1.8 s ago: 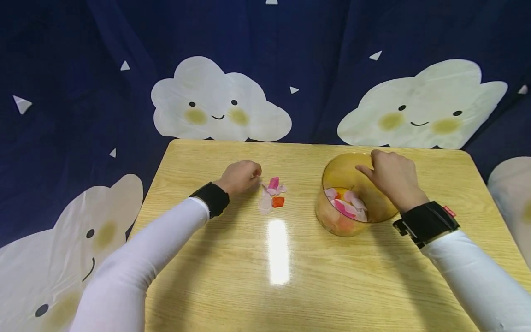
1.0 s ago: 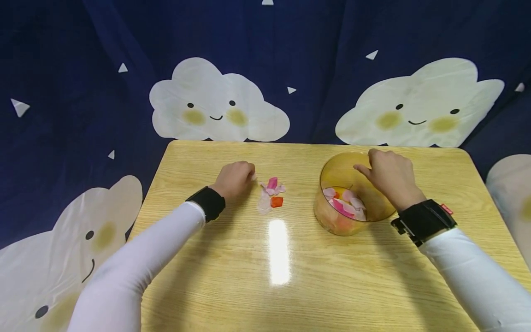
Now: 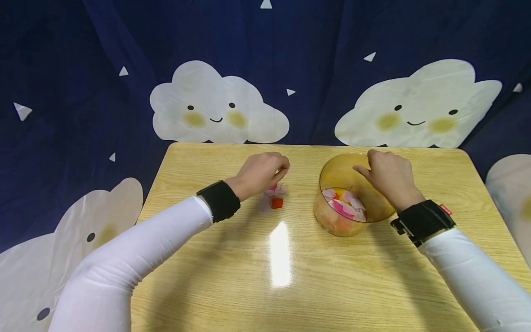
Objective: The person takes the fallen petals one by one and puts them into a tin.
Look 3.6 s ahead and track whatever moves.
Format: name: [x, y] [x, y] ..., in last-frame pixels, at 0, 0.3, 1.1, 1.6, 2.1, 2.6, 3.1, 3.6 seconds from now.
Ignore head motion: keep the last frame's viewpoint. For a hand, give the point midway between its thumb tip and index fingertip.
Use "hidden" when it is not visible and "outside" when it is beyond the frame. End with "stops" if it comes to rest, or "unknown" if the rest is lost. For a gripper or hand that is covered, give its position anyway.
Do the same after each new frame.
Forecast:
small pale pink petal: hidden hidden [327, 163] [348, 170] [347, 196] hidden hidden hidden
left hand: [287, 171] [297, 171] [326, 162] [345, 169] [345, 188] [340, 193] [325, 157] [281, 172]

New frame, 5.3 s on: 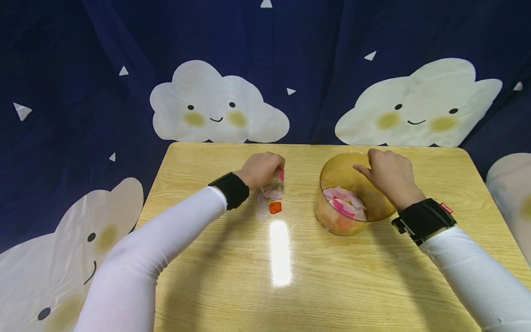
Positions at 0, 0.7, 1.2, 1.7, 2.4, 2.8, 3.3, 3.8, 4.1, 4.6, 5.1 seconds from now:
bright pink petal: [281, 174] [301, 166] [313, 164] [331, 173] [347, 196] hidden hidden hidden hidden hidden hidden
left hand: [280, 172] [301, 165] [315, 163] [332, 172] [345, 192] [348, 196] [321, 161] [283, 170] [278, 179] [273, 187] [277, 180]

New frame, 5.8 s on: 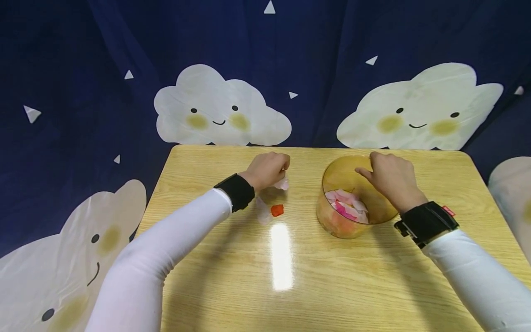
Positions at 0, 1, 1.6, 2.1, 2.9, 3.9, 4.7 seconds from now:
light pink petal: [282, 184] [304, 180] [327, 178] [348, 188] hidden hidden hidden
left hand: [285, 170] [306, 162] [332, 159] [352, 169] [353, 191] [283, 180] [260, 200]

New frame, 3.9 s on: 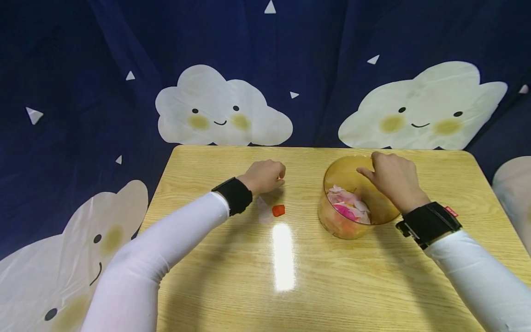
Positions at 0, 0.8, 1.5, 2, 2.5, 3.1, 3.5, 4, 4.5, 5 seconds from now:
pale whitish-pink petal: [261, 202] [261, 199] [261, 196] [267, 185] [273, 181] [293, 177] [313, 172] [340, 184] [350, 198] hidden
left hand: [284, 181] [262, 201] [262, 193] [263, 180] [272, 174] [290, 172] [309, 167] [338, 178] [347, 192] [349, 201]

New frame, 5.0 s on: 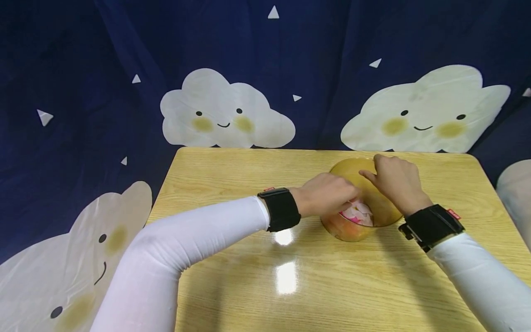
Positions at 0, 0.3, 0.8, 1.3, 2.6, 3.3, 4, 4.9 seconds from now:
translucent pale pink petal: [267, 210] [267, 210] [267, 210] [267, 210] [267, 204] [285, 185] [309, 171] [349, 197]
left hand: [351, 203] [350, 200] [319, 179] [275, 196] [264, 200] [281, 183] [307, 170] [341, 193]

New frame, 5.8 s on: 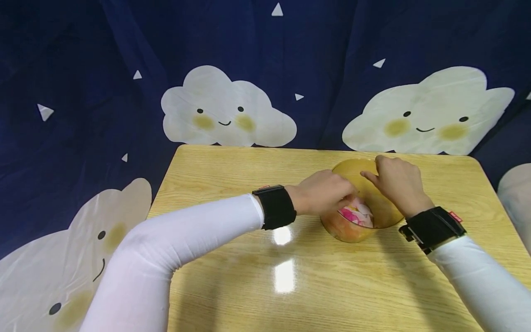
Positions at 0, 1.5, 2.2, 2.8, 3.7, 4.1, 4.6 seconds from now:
thin pale pink petal: hidden [282, 193] [317, 196] [354, 200] hidden hidden hidden
red-orange petal: [281, 211] [281, 211] [281, 211] hidden hidden hidden [328, 167]
left hand: [347, 199] [281, 190] [327, 167] [351, 194] [291, 206] [285, 211] [329, 167]

